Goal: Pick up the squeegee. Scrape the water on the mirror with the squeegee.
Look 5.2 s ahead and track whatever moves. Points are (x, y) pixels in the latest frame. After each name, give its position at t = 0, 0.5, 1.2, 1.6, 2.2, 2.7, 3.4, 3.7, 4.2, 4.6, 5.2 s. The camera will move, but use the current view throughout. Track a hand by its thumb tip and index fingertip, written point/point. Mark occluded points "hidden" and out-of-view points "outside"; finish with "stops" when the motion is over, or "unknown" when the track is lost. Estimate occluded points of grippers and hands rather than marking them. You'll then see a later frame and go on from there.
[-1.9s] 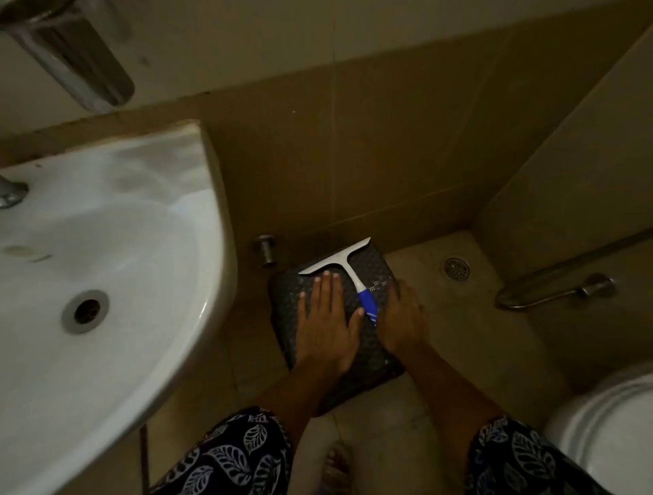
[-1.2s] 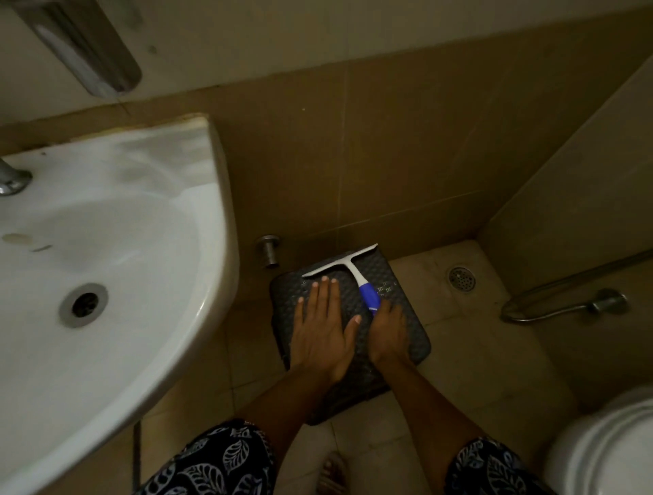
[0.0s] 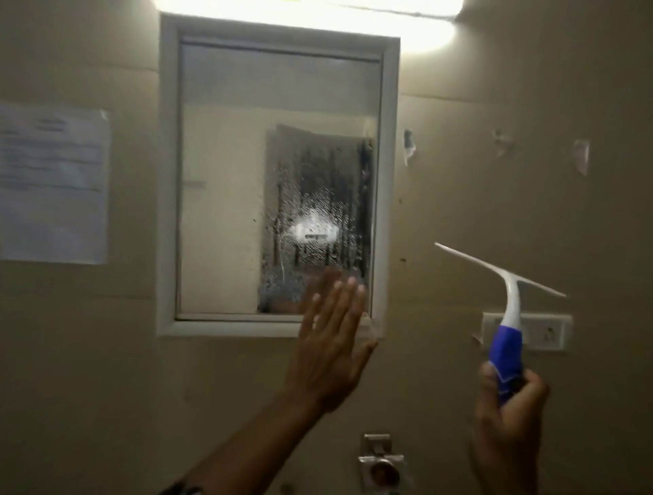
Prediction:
white squeegee with blue handle: (511, 322) (360, 137) (334, 92) (329, 85) (328, 88) (321, 179) (311, 353) (313, 342) (329, 86) (331, 78) (324, 167)
left hand: (366, 328)/(350, 280) (233, 193)/(204, 120) (222, 206)/(209, 127) (218, 208)/(207, 131) (214, 213)/(217, 144) (209, 214)/(215, 150) (211, 216)/(216, 149) (210, 211)/(216, 146) stops
right hand: (476, 356)/(501, 352) (337, 177)/(360, 164) (323, 119)/(342, 75) (316, 111)/(335, 65) (318, 128)/(331, 78) (306, 209)/(323, 170) (297, 388)/(325, 343) (296, 369)/(323, 322) (316, 110)/(330, 75) (317, 109)/(327, 77) (308, 199)/(323, 162)

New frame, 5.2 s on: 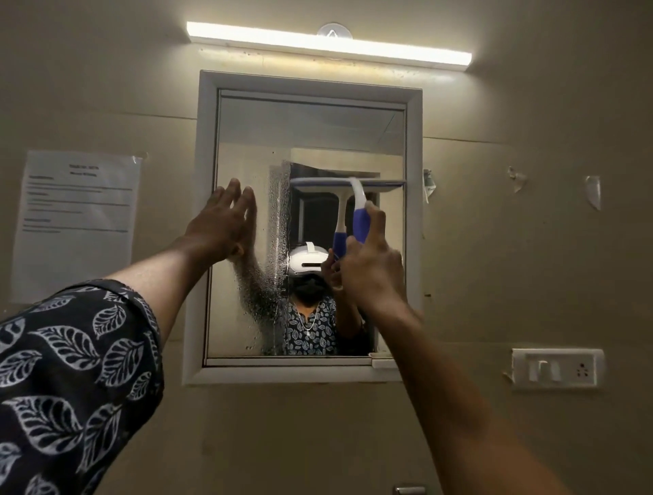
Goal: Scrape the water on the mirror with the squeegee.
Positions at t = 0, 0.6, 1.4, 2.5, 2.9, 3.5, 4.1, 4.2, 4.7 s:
white squeegee with blue handle: (361, 207) (359, 388) (373, 149) (364, 397) (372, 147) (352, 165) (361, 402) (363, 397) (369, 130)
right hand: (348, 239)/(362, 203) (341, 429)/(368, 373) (361, 157)/(370, 134) (352, 429)/(358, 384) (366, 162)/(374, 140) (346, 174)/(361, 152) (346, 435)/(355, 393) (349, 420)/(351, 381) (362, 148)/(373, 120)

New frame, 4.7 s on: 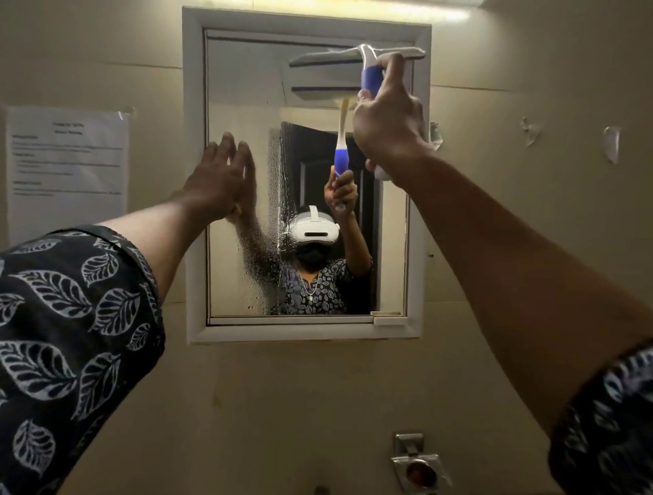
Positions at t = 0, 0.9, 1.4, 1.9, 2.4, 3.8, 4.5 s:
white squeegee with blue handle: (371, 69) (357, 380) (384, 132) (370, 68) (362, 77) (358, 56) (360, 346)
right hand: (364, 91)/(376, 58) (336, 421)/(351, 363) (374, 155)/(390, 126) (363, 90)/(376, 62) (356, 101)/(367, 75) (352, 80)/(365, 47) (345, 371)/(356, 335)

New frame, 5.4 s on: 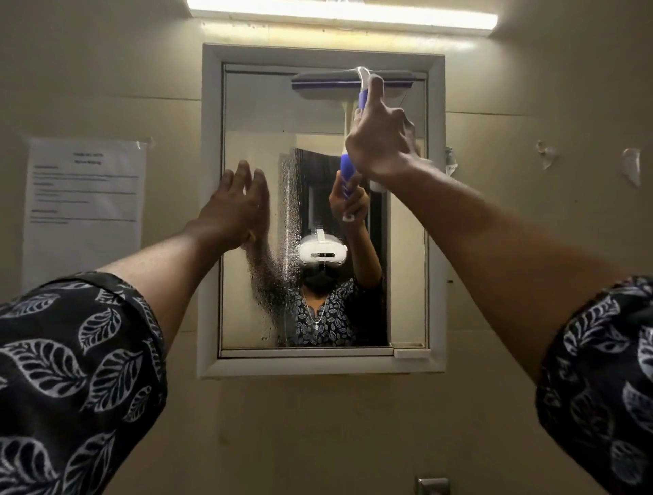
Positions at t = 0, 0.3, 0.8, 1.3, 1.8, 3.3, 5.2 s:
white squeegee with blue handle: (364, 92) (370, 147) (362, 345) (390, 90) (368, 126) (387, 256) (387, 304)
right hand: (360, 117)/(368, 69) (352, 187)/(362, 151) (340, 409)/(371, 346) (373, 126)/(401, 68) (347, 205)/(359, 190) (362, 284)/(391, 228) (382, 315)/(422, 259)

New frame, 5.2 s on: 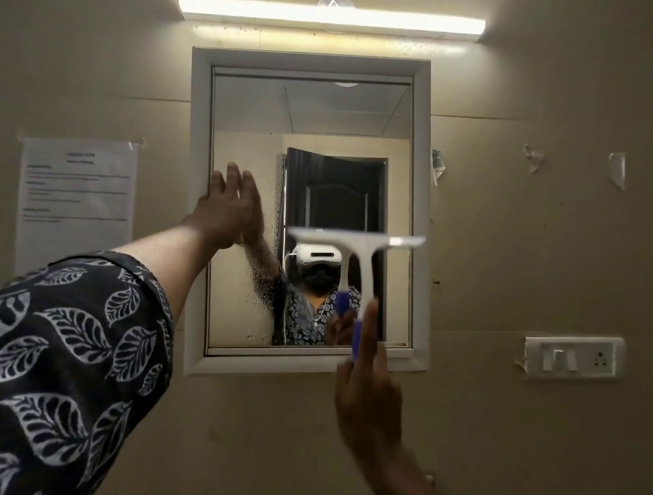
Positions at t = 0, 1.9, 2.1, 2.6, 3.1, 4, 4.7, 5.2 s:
white squeegee with blue handle: (367, 304) (354, 366) (367, 199) (364, 132) (360, 239) (362, 337) (361, 368) (327, 128)
left hand: (227, 233)/(241, 169) (231, 233)/(240, 169) (231, 235)/(244, 171) (229, 236)/(244, 172) (232, 237)/(243, 172) (233, 234)/(243, 170) (232, 226)/(237, 166) (194, 244)/(194, 167)
right hand: (363, 315)/(401, 261) (360, 351)/(396, 291) (361, 223)/(386, 170) (350, 199)/(378, 114) (342, 289)/(372, 234) (350, 396)/(373, 342) (347, 430)/(371, 368) (311, 149)/(341, 100)

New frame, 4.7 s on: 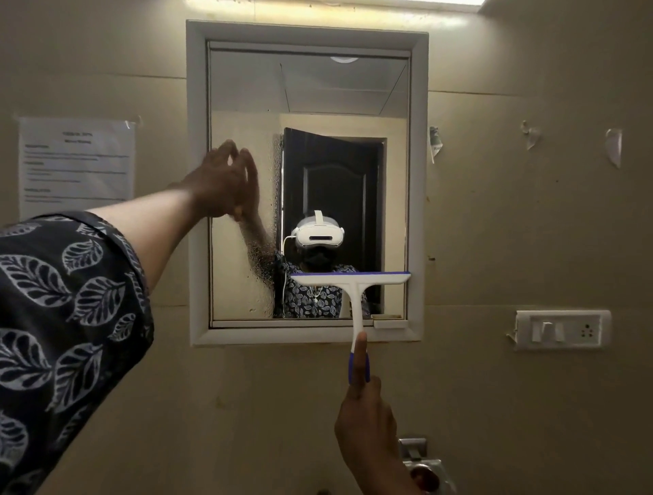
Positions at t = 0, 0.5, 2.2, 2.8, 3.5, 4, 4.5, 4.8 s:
white squeegee with blue handle: (358, 337) (324, 103) (291, 260) (257, 69) (261, 252) (269, 197) (278, 128) (261, 75)
left hand: (233, 203)/(236, 143) (196, 222)/(193, 145) (195, 208)/(193, 139) (199, 207)/(199, 143) (199, 220)/(196, 145) unknown
right hand: (345, 393)/(368, 335) (309, 124)/(338, 74) (260, 207)/(289, 154) (246, 89)/(263, 49) (235, 286)/(265, 248) unknown

